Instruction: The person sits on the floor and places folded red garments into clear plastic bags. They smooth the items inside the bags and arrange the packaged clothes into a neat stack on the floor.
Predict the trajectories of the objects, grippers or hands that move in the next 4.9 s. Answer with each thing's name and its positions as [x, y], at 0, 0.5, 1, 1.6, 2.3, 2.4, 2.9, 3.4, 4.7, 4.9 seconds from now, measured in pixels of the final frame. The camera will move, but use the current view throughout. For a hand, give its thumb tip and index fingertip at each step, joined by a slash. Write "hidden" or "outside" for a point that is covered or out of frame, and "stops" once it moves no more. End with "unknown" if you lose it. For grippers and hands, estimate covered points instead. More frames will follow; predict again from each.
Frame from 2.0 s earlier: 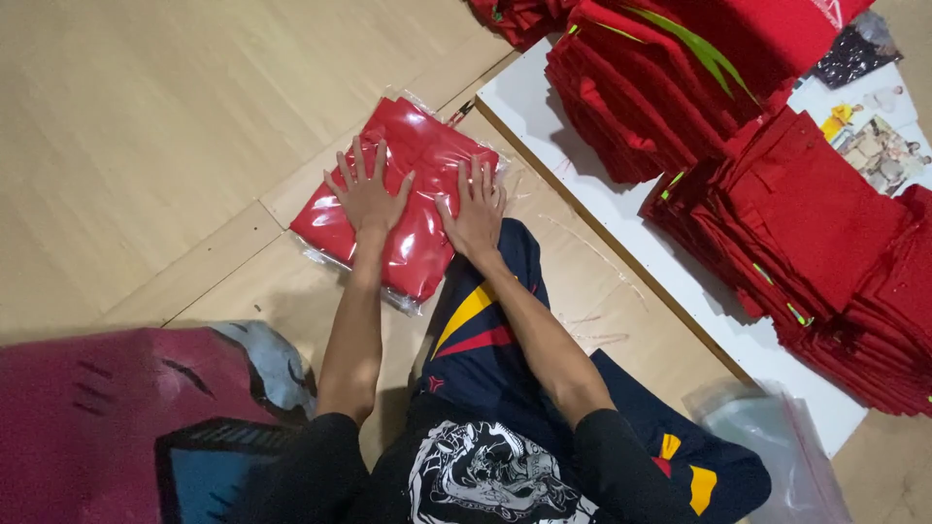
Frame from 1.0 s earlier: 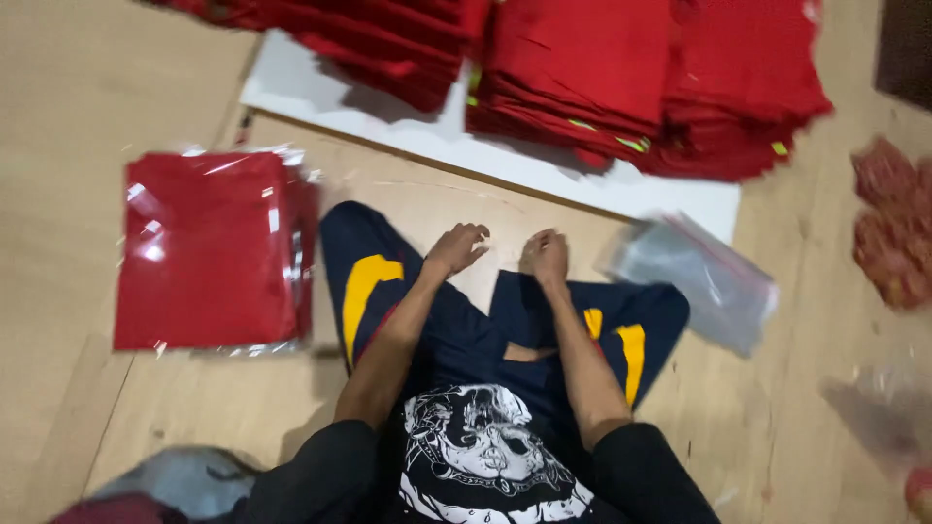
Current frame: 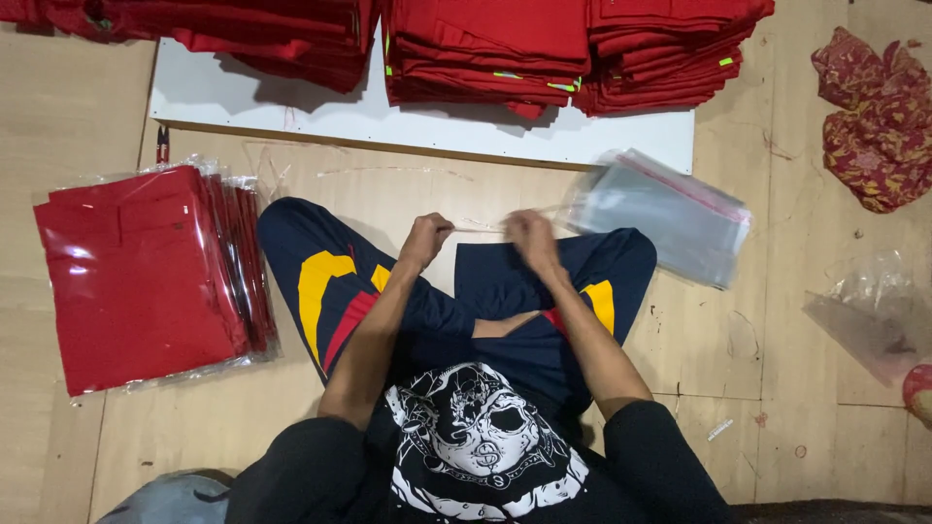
clear plastic bag: hidden hidden hidden [640, 223] [568, 213] [570, 214] [538, 209] [432, 197] [467, 199] [457, 193]
stack of clear plastic bags: [663, 215] [663, 215] [667, 227] [659, 228] [619, 212] [618, 212] [596, 207] [597, 206] [657, 226] [664, 230]
left hand: [448, 233]/[455, 226] [440, 210]/[432, 183] [450, 241]/[455, 233] [453, 236]/[459, 224] [479, 239]/[477, 222] [479, 238]/[478, 221] [461, 222]/[460, 211] [321, 190]/[319, 190] [382, 178]/[376, 182] [403, 187]/[386, 160]
right hand: [511, 222]/[509, 215] [579, 227]/[596, 219] [590, 230]/[585, 234] [583, 220]/[583, 231] [492, 237]/[501, 248] [492, 235]/[499, 246] [462, 239]/[472, 238] [532, 226]/[538, 219] [567, 224]/[571, 220] [564, 233]/[580, 219]

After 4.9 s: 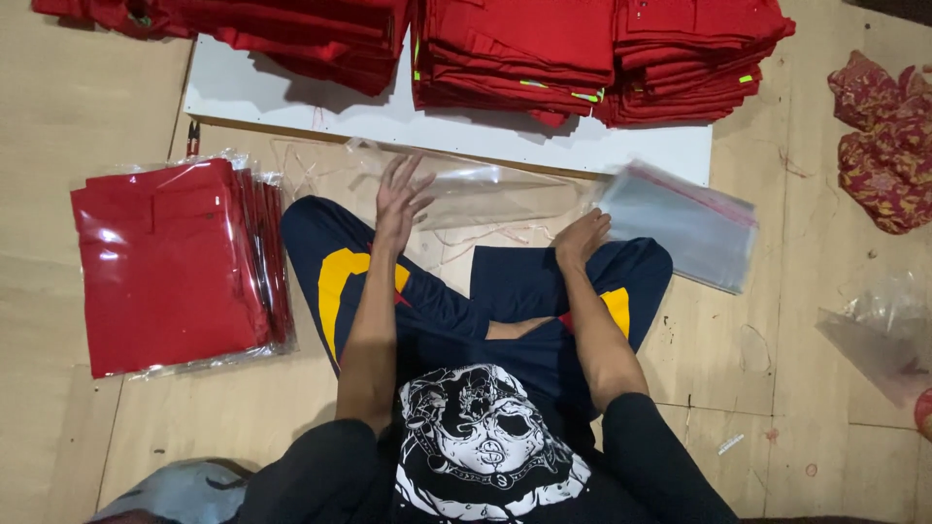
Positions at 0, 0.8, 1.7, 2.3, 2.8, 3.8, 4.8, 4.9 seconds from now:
clear plastic bag: [473, 189] [461, 157] [458, 184] [471, 195] [446, 189] [475, 208] [510, 233] [511, 235]
left hand: [420, 183]/[404, 156] [496, 156]/[493, 141] [504, 235]/[504, 236] [412, 233]/[413, 235] [475, 214]/[478, 204] [544, 257]/[556, 241] [430, 168]/[435, 164] [428, 169]/[435, 165]
right hand: [575, 230]/[591, 216] [542, 175]/[532, 152] [526, 204]/[533, 186] [555, 215]/[548, 212] [497, 231]/[495, 223] [473, 232]/[453, 189] [461, 228]/[453, 199] [454, 246]/[446, 201]

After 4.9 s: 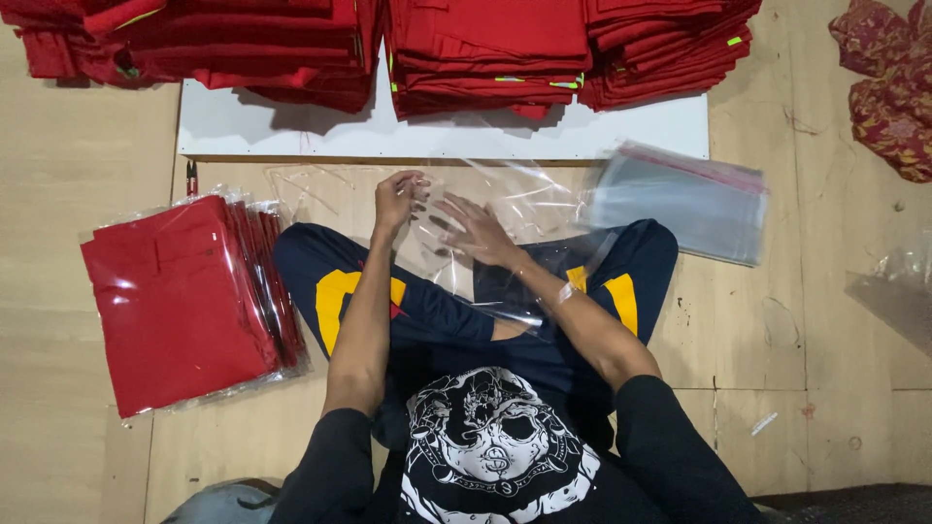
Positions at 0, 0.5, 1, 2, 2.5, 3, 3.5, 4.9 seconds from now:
clear plastic bag: [502, 233] [495, 223] [494, 224] [429, 221] [409, 228] [410, 219] [429, 211] [354, 196]
left hand: [414, 176]/[421, 171] [422, 191]/[432, 183] [417, 192]/[427, 184] [370, 170]/[379, 164] [335, 179]/[345, 180] [298, 181]/[312, 184] [339, 183]/[334, 177] [459, 221]/[454, 187]
right hand: [443, 251]/[431, 207] [428, 265]/[415, 223] [456, 197]/[450, 162] [447, 219]/[435, 187] [437, 250]/[414, 223] [440, 243]/[417, 230] [549, 184]/[513, 179] [509, 149]/[508, 162]

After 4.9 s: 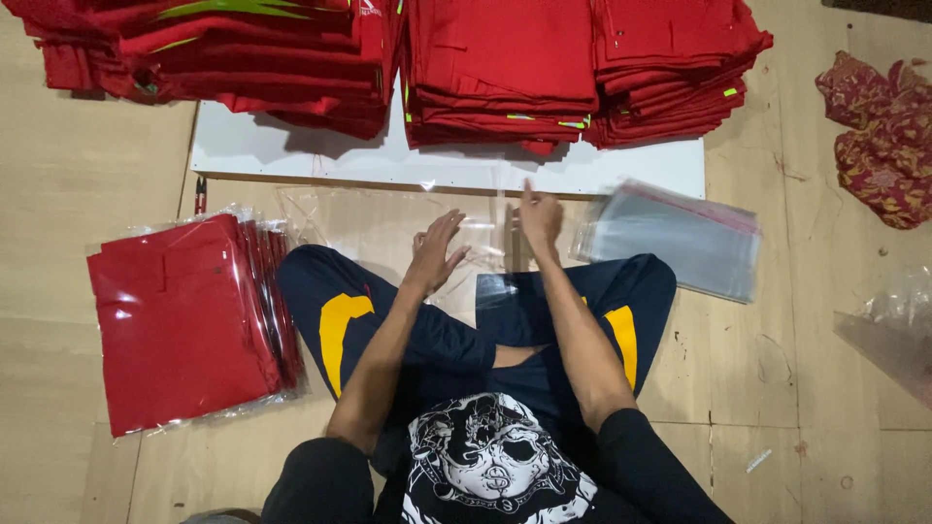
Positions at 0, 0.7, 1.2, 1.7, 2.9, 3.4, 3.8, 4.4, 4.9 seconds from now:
folded red garment: [502, 44] [501, 37] [494, 134] [480, 163] [485, 237] [504, 242] [502, 233] [515, 230] [522, 245]
left hand: [469, 249]/[466, 216] [465, 240]/[462, 213] [443, 200]/[454, 190] [434, 208]/[423, 185] [427, 232]/[432, 217] [465, 251]/[459, 222] [460, 228]/[452, 209] [485, 236]/[468, 190] [508, 224]/[480, 197]
right hand: [521, 182]/[518, 194] [582, 88]/[591, 100] [460, 215]/[476, 222] [564, 192]/[552, 176] [597, 214]/[555, 212] [540, 244]/[564, 202] [538, 245]/[561, 199] [549, 234]/[532, 216] [514, 233]/[521, 226]

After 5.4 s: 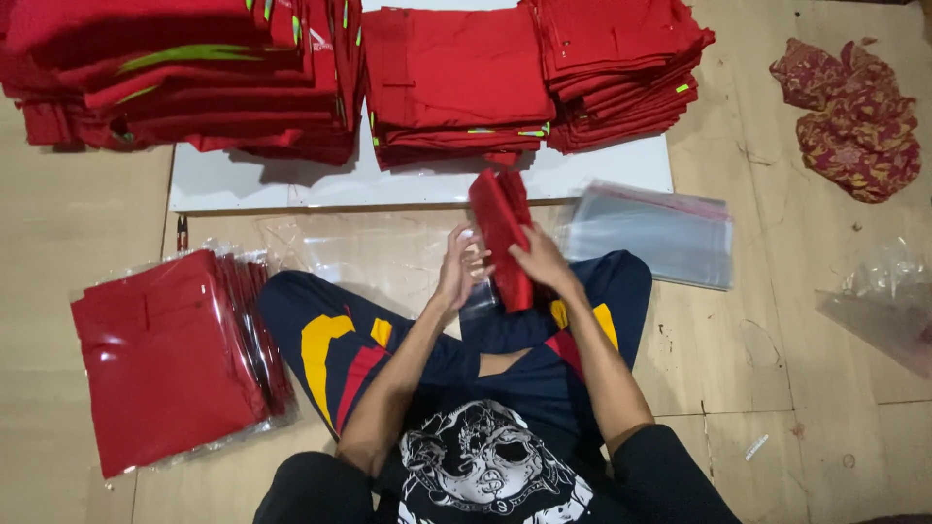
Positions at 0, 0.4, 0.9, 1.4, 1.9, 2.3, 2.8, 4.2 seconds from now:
folded red garment: [504, 237] [534, 217] [530, 220] [529, 220] [527, 225] [525, 221] [538, 238] [501, 242]
left hand: [463, 237]/[470, 225] [494, 249]/[469, 231] [482, 248]/[462, 231] [484, 255]/[472, 237] [464, 231]/[455, 231] [463, 231]/[471, 228] [461, 223]/[461, 214] [480, 248]/[474, 222]
right hand: [505, 244]/[515, 226] [538, 233]/[537, 209] [538, 232]/[531, 210] [535, 235]/[527, 215] [536, 238]/[527, 218] [542, 244]/[524, 228] [544, 252]/[529, 244] [501, 243]/[506, 230]

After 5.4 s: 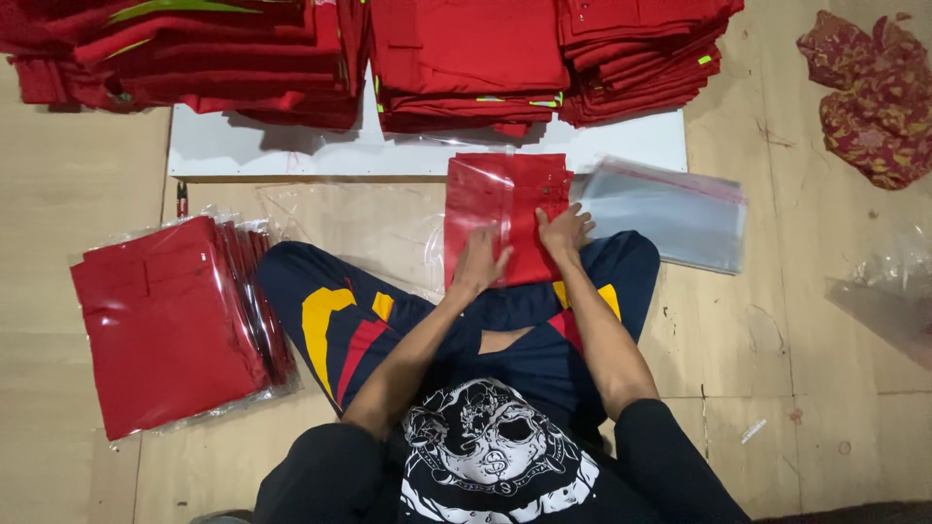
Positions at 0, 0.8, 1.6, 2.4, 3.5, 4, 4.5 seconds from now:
clear plastic bag: [415, 218] [417, 214] [431, 223] [423, 229] [471, 203] [477, 185] [473, 165]
folded red garment: [505, 218] [500, 220] [482, 228] [472, 225] [501, 174] [479, 164] [473, 160]
left hand: [511, 248]/[497, 222] [474, 296]/[516, 253] [495, 305]/[529, 262] [512, 301]/[519, 244] [461, 179]/[445, 170] [423, 167]/[405, 157] [422, 145]/[409, 126]
right hand: [537, 207]/[579, 201] [513, 217]/[543, 188] [508, 236]/[519, 207] [495, 231]/[507, 198] [541, 172]/[535, 113] [557, 165]/[567, 141] [559, 128]/[568, 115]

